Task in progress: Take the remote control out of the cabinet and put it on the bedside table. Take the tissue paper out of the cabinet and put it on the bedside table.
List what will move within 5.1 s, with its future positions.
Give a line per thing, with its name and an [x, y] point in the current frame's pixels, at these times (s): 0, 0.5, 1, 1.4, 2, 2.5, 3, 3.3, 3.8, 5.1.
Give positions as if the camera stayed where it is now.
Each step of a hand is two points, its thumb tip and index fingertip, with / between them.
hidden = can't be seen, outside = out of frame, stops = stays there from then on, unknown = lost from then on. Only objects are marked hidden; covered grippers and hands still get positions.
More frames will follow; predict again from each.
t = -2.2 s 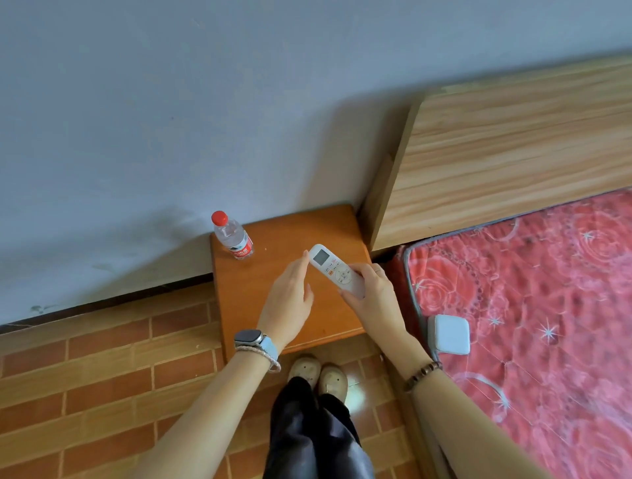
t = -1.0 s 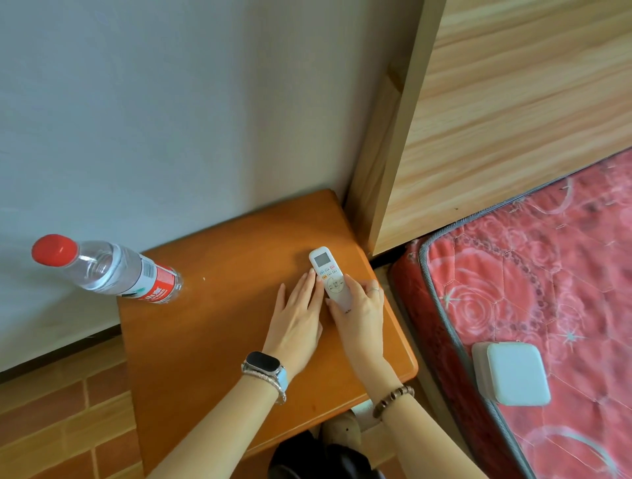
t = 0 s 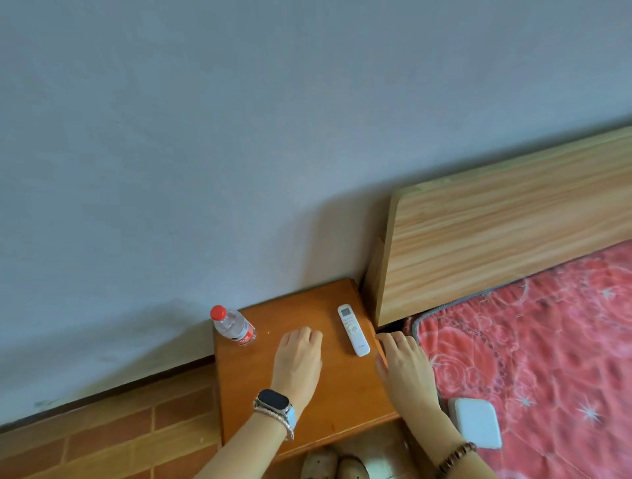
left hand: [325, 349]/[324, 327] [290, 352]/[288, 327] [264, 336]/[271, 313] [326, 396]/[342, 382] outside unknown
right hand: [379, 359]/[382, 347] [395, 368]/[391, 347] [366, 380]/[374, 356] outside unknown

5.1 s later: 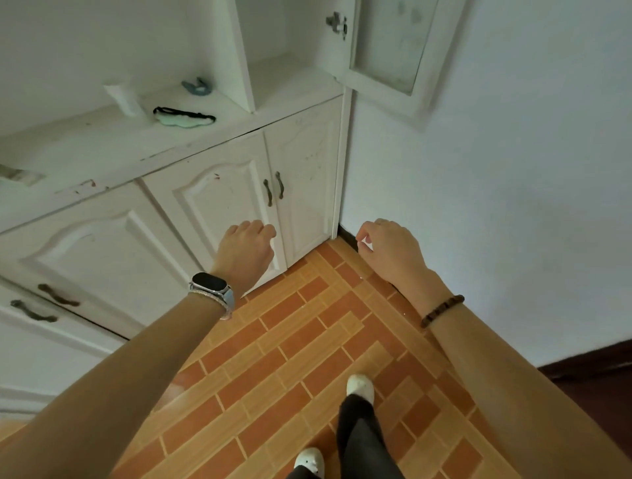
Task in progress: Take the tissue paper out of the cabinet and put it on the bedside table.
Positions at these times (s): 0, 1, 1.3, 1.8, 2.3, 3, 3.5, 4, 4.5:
pink and blue tissue packet: hidden hidden outside outside outside outside outside outside [283, 59]
left hand: [261, 242]/[267, 236] [302, 115]/[305, 111] [288, 60]/[293, 57] outside outside outside outside [288, 2]/outside [285, 83]/[262, 65]
right hand: [364, 237]/[362, 238] [360, 112]/[358, 111] [340, 59]/[339, 58] outside outside outside outside outside [297, 51]/[294, 49]

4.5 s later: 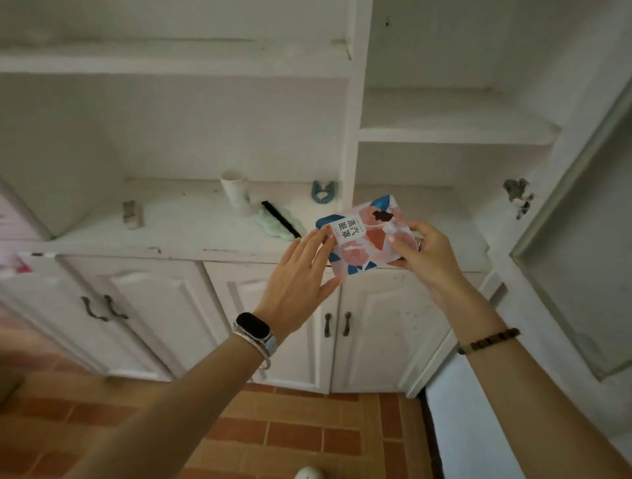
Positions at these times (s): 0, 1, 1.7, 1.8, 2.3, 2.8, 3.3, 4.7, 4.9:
pink and blue tissue packet: [366, 237] outside hidden hidden hidden hidden hidden hidden hidden
left hand: [340, 274]/[329, 237] outside unknown
right hand: [390, 237]/[394, 229] outside unknown

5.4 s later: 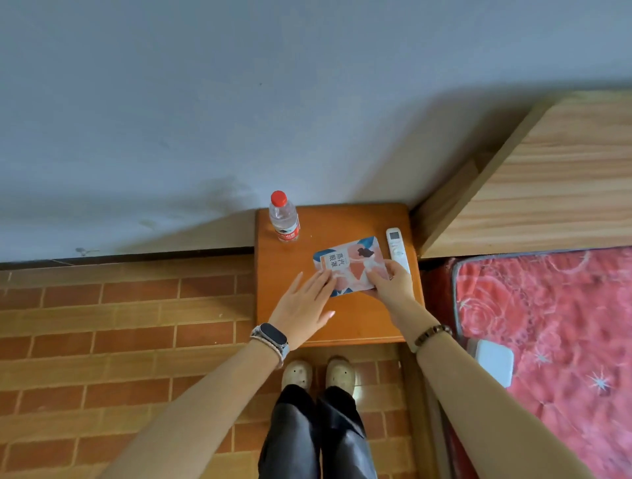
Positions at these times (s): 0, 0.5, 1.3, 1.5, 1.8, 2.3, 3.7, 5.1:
white remote control: [398, 252] [398, 252] [398, 252] [398, 252] [398, 252] [398, 252] [395, 256] [377, 240]
pink and blue tissue packet: [351, 266] [336, 266] [340, 267] [341, 265] [337, 261] [334, 246] [332, 239] [332, 239]
left hand: [334, 312]/[334, 276] [326, 293]/[324, 269] [330, 277]/[329, 254] [327, 283]/[325, 263] [326, 292]/[321, 272] [326, 274]/[319, 258] [390, 287]/[392, 271] [328, 272]/[327, 258]
right hand: [368, 271]/[374, 264] [354, 267]/[355, 263] [334, 289]/[349, 275] [340, 279]/[356, 263] [342, 267]/[351, 248] [335, 271]/[340, 247] [396, 276]/[408, 263] [400, 261]/[402, 250]

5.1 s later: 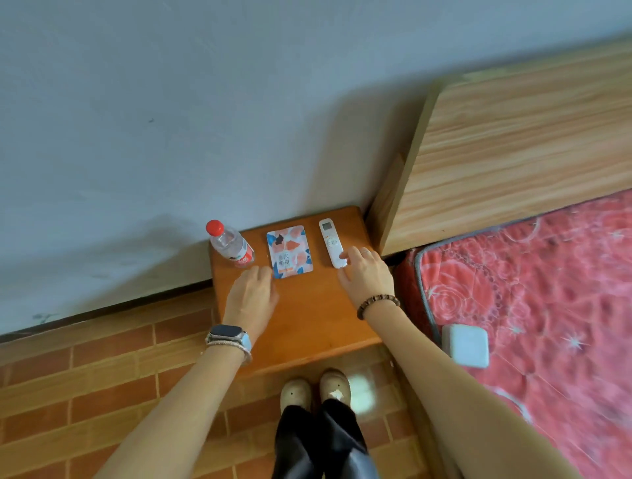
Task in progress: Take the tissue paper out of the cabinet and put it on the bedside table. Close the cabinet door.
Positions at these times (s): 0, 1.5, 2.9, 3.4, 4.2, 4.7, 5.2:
left hand: [275, 289]/[272, 275] [338, 430]/[353, 414] unknown
right hand: [342, 264]/[344, 253] outside unknown

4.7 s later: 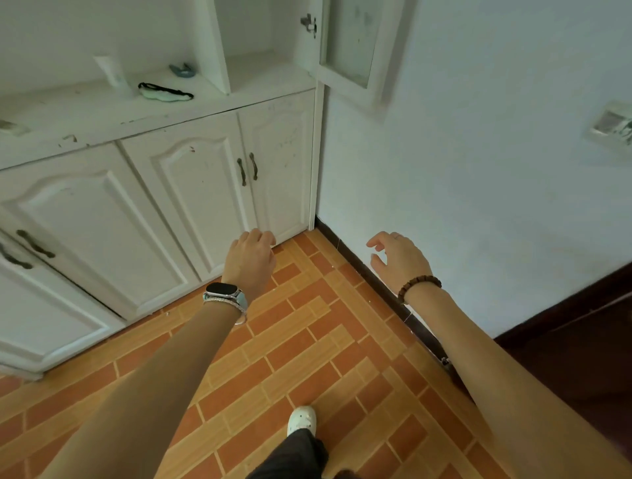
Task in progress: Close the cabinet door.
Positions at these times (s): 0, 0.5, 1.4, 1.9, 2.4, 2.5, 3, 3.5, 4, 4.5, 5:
white glass-paned cabinet door: [354, 40] [354, 40] [354, 40] [354, 40] [354, 40] [354, 40] outside outside outside outside outside
left hand: [268, 249]/[270, 243] [279, 197]/[281, 193] [270, 95]/[271, 91] [282, 9]/[286, 6] outside outside outside outside outside outside outside
right hand: [375, 252]/[371, 243] [365, 196]/[361, 189] [334, 97]/[332, 93] outside outside outside outside outside outside outside outside

